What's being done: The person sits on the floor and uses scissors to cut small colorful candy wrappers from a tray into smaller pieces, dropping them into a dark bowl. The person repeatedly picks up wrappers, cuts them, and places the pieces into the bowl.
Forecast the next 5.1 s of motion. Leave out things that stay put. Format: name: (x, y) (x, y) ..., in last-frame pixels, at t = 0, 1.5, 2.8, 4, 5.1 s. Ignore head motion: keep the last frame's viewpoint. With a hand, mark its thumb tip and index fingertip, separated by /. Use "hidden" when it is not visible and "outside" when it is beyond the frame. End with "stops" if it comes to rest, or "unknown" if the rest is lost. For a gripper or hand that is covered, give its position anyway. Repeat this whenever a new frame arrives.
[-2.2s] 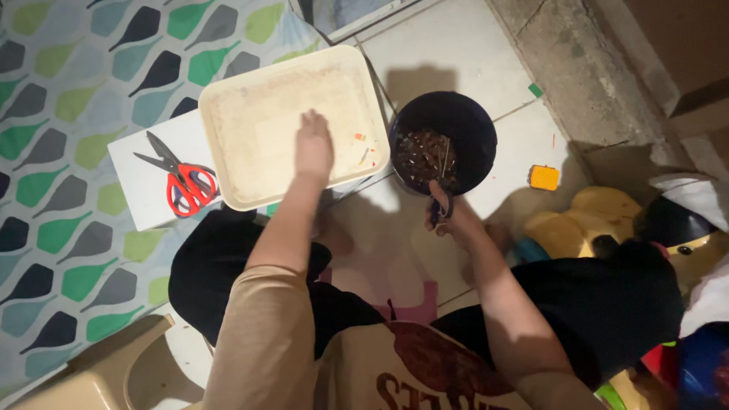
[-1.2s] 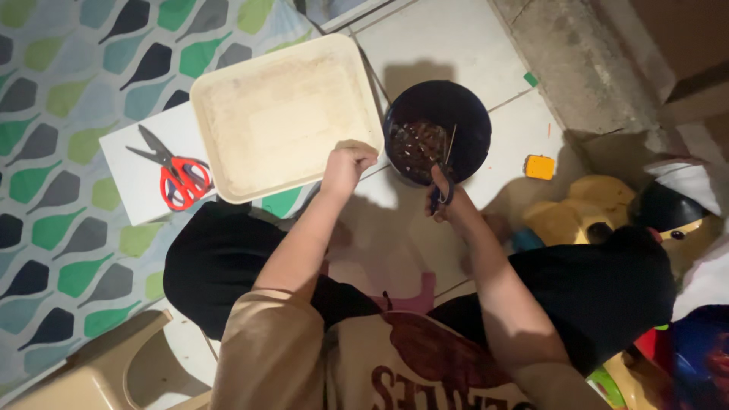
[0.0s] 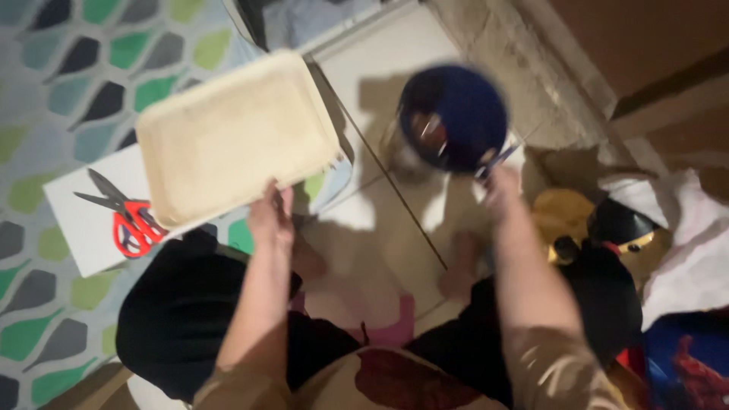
dark blue bowl: (452, 118) (389, 138) stops
cream plastic tray: (239, 139) (194, 123) stops
flat white box: (102, 214) (78, 211) stops
navy-handled scissors: (497, 162) (444, 190) (398, 187) (402, 188) (407, 195)
left hand: (270, 190)/(275, 188) (345, 183)/(347, 163) (375, 148)/(377, 146) (378, 161)/(376, 158) (382, 162)/(366, 152)
right hand: (485, 154)/(482, 165) (427, 187)/(430, 191) (386, 195)/(390, 212) (390, 196)/(406, 210) (393, 195)/(407, 213)

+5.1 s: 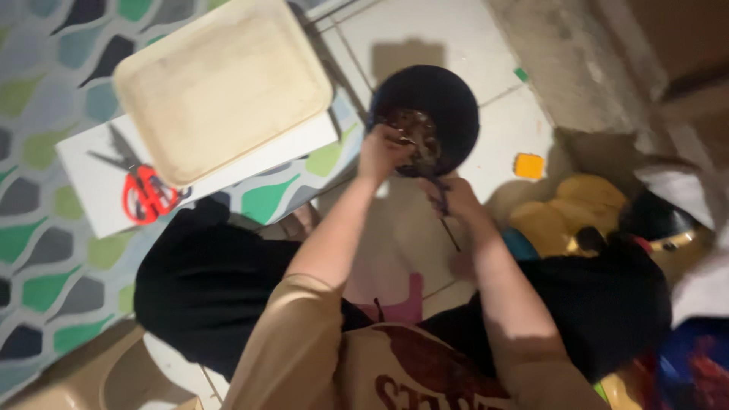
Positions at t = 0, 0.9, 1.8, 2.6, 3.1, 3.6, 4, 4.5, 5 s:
dark blue bowl: (424, 120) (335, 9) (244, 34) (227, 6) (218, 36) (241, 34) (253, 37) (243, 60) (236, 46)
navy-handled scissors: (433, 182) (411, 56) (344, 11) outside (339, 10) outside outside (362, 32) (361, 15)
left hand: (411, 146)/(396, 135) (292, 99)/(283, 79) (193, 19)/(177, 10) (243, 34)/outside (296, 58)/(275, 19) outside (265, 28)/outside (271, 45)/(251, 16) (263, 19)/(250, 9)
right hand: (420, 180)/(431, 201) (403, 56)/(403, 112) (319, 22)/(328, 12) (326, 22)/(333, 6) (311, 32)/(322, 12) (326, 29)/(333, 24) (339, 27)/(349, 21) (331, 51)/(343, 28) (328, 40)/(340, 23)

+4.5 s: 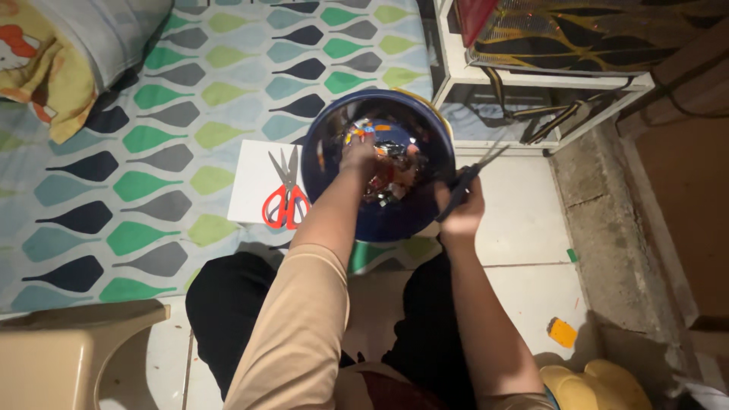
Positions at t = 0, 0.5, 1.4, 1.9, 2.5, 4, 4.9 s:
dark blue bowl: (378, 165) (377, 155) (386, 150) (380, 161) (348, 326) (340, 302) (340, 302)
navy-handled scissors: (466, 182) (468, 172) (473, 135) (476, 150) (414, 304) (369, 338) (352, 347)
green and white candy wrapper: hidden hidden (363, 117) (327, 137) (303, 302) (325, 311) (328, 316)
left hand: (379, 161)/(374, 139) (379, 143)/(371, 134) (354, 117)/(351, 111) (311, 148)/(306, 142) (296, 307)/(286, 301) (320, 307)/(321, 302) (326, 313)/(326, 311)
right hand: (439, 184)/(453, 174) (439, 177)/(450, 170) (448, 134)/(463, 142) (455, 174)/(465, 160) (401, 326)/(410, 312) (354, 337)/(361, 347) (344, 359)/(359, 380)

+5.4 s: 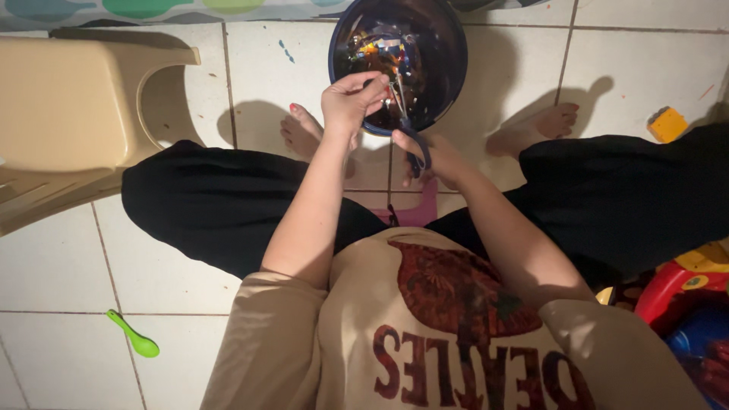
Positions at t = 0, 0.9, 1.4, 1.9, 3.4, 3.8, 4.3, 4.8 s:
navy-handled scissors: (409, 129) (423, 102) (437, 96) (402, 127) (408, 128) stops
green and white candy wrapper: (382, 82) (398, 101) (396, 116) (369, 76) (383, 79) (383, 93) stops
left hand: (383, 82)/(381, 77) (397, 97)/(383, 100) (389, 113)/(390, 107) (367, 72)/(365, 70) (376, 83)/(377, 76) (379, 89)/(376, 86) (380, 94)/(371, 89) (374, 89)/(375, 84)
right hand: (400, 133)/(406, 160) (413, 103)/(405, 122) (419, 111)/(417, 114) (393, 131)/(398, 158) (398, 131)/(404, 160) (398, 135)/(414, 158) stops

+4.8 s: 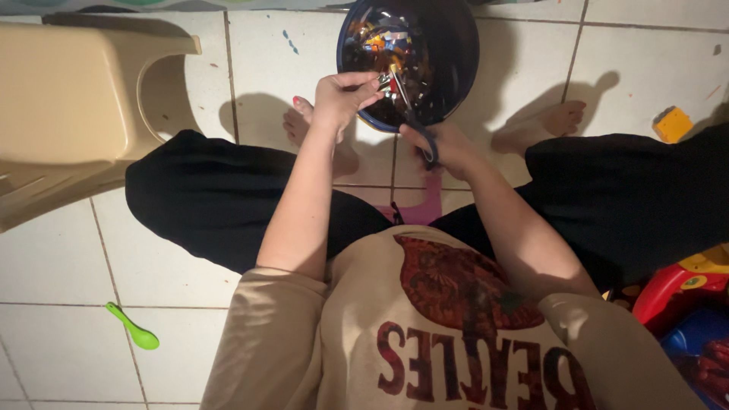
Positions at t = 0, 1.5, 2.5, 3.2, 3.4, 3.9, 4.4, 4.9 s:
navy-handled scissors: (413, 121) (646, 76) (692, 77) (514, 53) (466, 74) (440, 82) (421, 107) (446, 90)
left hand: (376, 82)/(377, 76) (615, 37)/outside (608, 63)/(629, 47) (405, 22)/outside (398, 50)/(396, 32) (369, 71)/(365, 64) (370, 102)/(366, 88) (369, 102)/(365, 96)
right hand: (404, 129)/(416, 155) (635, 100)/(647, 90) (681, 87)/(700, 88) (507, 83)/(520, 65) (483, 97)/(483, 79) (460, 102)/(459, 82) (444, 112)/(438, 94) (467, 99)/(465, 78)

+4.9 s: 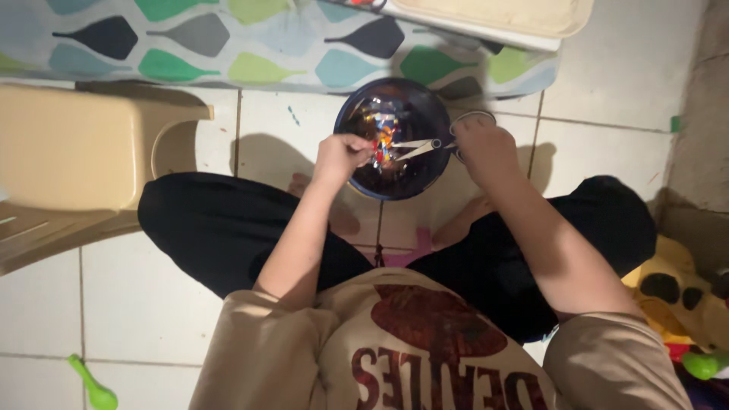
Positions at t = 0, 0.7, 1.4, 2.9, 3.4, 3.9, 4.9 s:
cream plastic tray: (496, 11) (496, 11) (496, 11) outside outside outside outside
flat white box: (478, 31) (478, 31) (478, 31) outside outside outside outside
navy-handled scissors: (440, 143) (612, 36) (593, 42) (558, 73) (575, 71) outside (594, 85)
left hand: (372, 152)/(369, 147) (356, 12)/(318, 40) (340, 29)/(339, 23) (451, 33)/outside outside outside (396, 29)/(401, 18)
right hand: (458, 152)/(456, 134) (579, 34)/(593, 47) (566, 52)/(565, 55) (533, 71)/(531, 73) (541, 62)/(549, 62) (697, 15)/(703, 11) (559, 76)/(569, 80)

